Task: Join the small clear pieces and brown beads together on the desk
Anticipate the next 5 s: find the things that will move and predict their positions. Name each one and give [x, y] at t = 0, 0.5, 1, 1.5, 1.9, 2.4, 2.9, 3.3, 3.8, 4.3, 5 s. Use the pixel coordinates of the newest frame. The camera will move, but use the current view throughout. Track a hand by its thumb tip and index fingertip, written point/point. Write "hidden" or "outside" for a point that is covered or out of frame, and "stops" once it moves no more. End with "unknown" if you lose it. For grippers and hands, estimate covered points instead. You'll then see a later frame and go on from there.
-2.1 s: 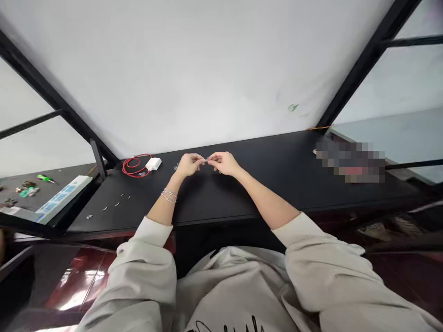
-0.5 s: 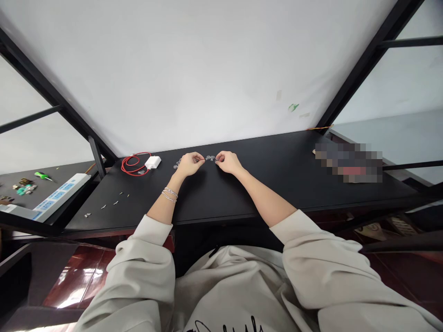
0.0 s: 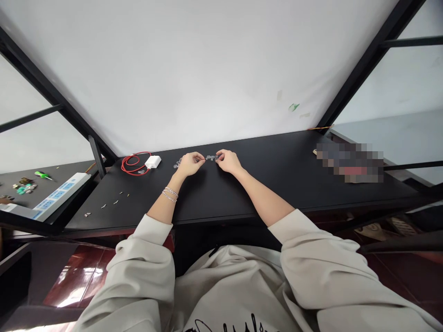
left hand: [204, 161]/[203, 161] [204, 161]/[203, 161] [204, 162]/[204, 161] [204, 162]/[204, 161] [212, 160]/[209, 161] [208, 158]/[206, 160] [190, 167]/[194, 163] [193, 169]/[196, 166] [195, 167]/[199, 165] [193, 169]/[198, 166] [196, 165]/[198, 161]
right hand: [217, 161]/[215, 156] [218, 163]/[214, 160] [218, 162]/[214, 157] [229, 153]/[226, 149] [209, 160]/[210, 157] [225, 147]/[224, 147] [240, 159]/[235, 152] [238, 159]/[232, 152] [230, 156]/[226, 150] [229, 155]/[225, 151] [219, 164]/[217, 162]

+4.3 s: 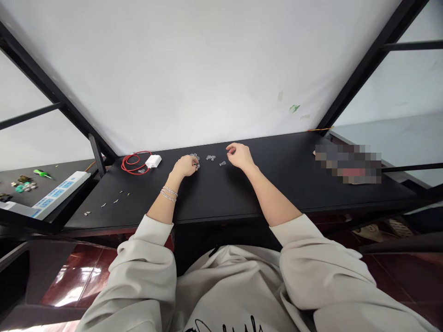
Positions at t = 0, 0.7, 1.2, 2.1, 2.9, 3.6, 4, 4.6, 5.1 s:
small clear plastic piece: [222, 163] [217, 161] [216, 158] [212, 160] hidden hidden hidden hidden hidden
small clear plastic piece: [197, 166] [200, 166] [202, 161] [209, 162] [210, 160] [212, 162] [212, 162] [212, 163] [212, 166]
left hand: [193, 168]/[198, 165] [196, 164]/[198, 160] [199, 163]/[201, 159] [208, 164]/[209, 161] [213, 164]/[210, 163] [211, 165]/[212, 166] [212, 165]/[213, 166] [213, 166]/[213, 167] [212, 168]/[212, 169]
right hand: [230, 155]/[226, 151] [220, 164]/[217, 162] [217, 160]/[214, 157] [212, 164]/[210, 161] [210, 159]/[211, 160] [210, 161]/[213, 164] [211, 162]/[213, 164] [211, 162]/[213, 165] [212, 159]/[215, 160]

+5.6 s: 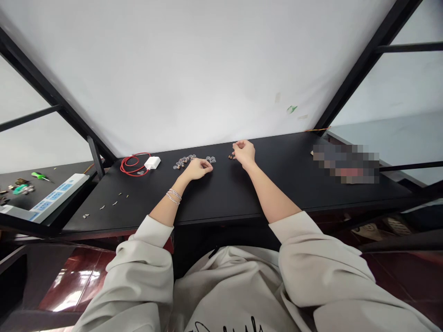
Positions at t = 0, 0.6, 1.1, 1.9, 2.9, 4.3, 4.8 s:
small brown bead: [234, 147] [234, 147] [233, 147] [231, 146] [231, 146] [232, 157] hidden
right hand: [233, 145]/[235, 145] [234, 147]/[235, 147] [232, 146]/[232, 145] [230, 145]/[230, 144] [232, 145]/[231, 145] [236, 159]/[232, 157] [233, 159]/[230, 156]

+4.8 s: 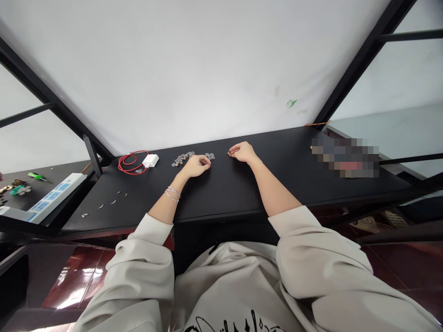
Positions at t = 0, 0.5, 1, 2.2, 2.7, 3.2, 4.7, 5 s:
left hand: [209, 167]/[210, 165] [209, 167]/[209, 166] [209, 167]/[209, 166] [211, 165]/[210, 163] [213, 160]/[208, 161] [207, 163]/[208, 163] [186, 165]/[188, 162] [194, 165]/[193, 162]
right hand: [232, 156]/[228, 152] [230, 156]/[224, 153] [230, 157]/[226, 154] [223, 152]/[222, 148] [209, 164]/[211, 162] [214, 161]/[212, 161] [216, 165]/[212, 165] [216, 165]/[213, 165]

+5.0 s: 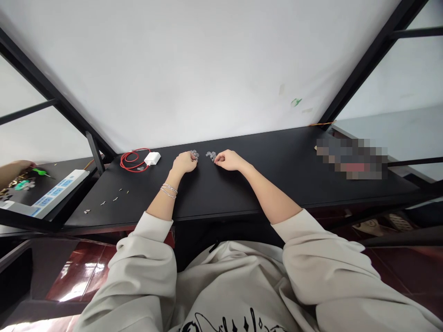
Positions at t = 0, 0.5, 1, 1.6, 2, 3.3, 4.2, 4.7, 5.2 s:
small clear plastic piece: [196, 160] [198, 160] [209, 159] stops
small brown bead: hidden hidden hidden hidden hidden hidden [218, 151] [231, 145] [234, 153]
left hand: [196, 163]/[195, 160] [197, 162]/[201, 158] [208, 162]/[209, 162] [210, 157]/[210, 153] [209, 155]/[209, 153] [214, 159]/[214, 162] [215, 160]/[213, 160] [215, 160]/[212, 160] [215, 156]/[211, 159]
right hand: [218, 164]/[214, 164] [217, 164]/[215, 164] [213, 160]/[212, 159] [212, 158]/[212, 159] [211, 156]/[212, 159] [211, 156]/[211, 157] [216, 152]/[218, 151] [230, 145]/[231, 143] [234, 155]/[237, 152]

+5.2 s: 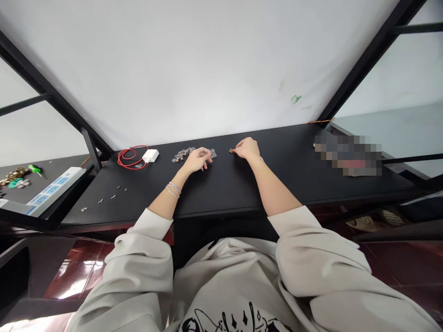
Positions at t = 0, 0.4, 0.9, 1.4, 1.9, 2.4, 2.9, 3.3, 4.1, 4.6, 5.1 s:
right hand: [233, 152]/[236, 149] [231, 153]/[233, 151] [232, 146]/[233, 145] [210, 153]/[213, 155] [210, 154]/[213, 155] [210, 154]/[213, 155] [208, 155]/[214, 155] [208, 154]/[212, 154] [208, 156]/[212, 156] [207, 157]/[212, 156] [208, 155]/[212, 152]

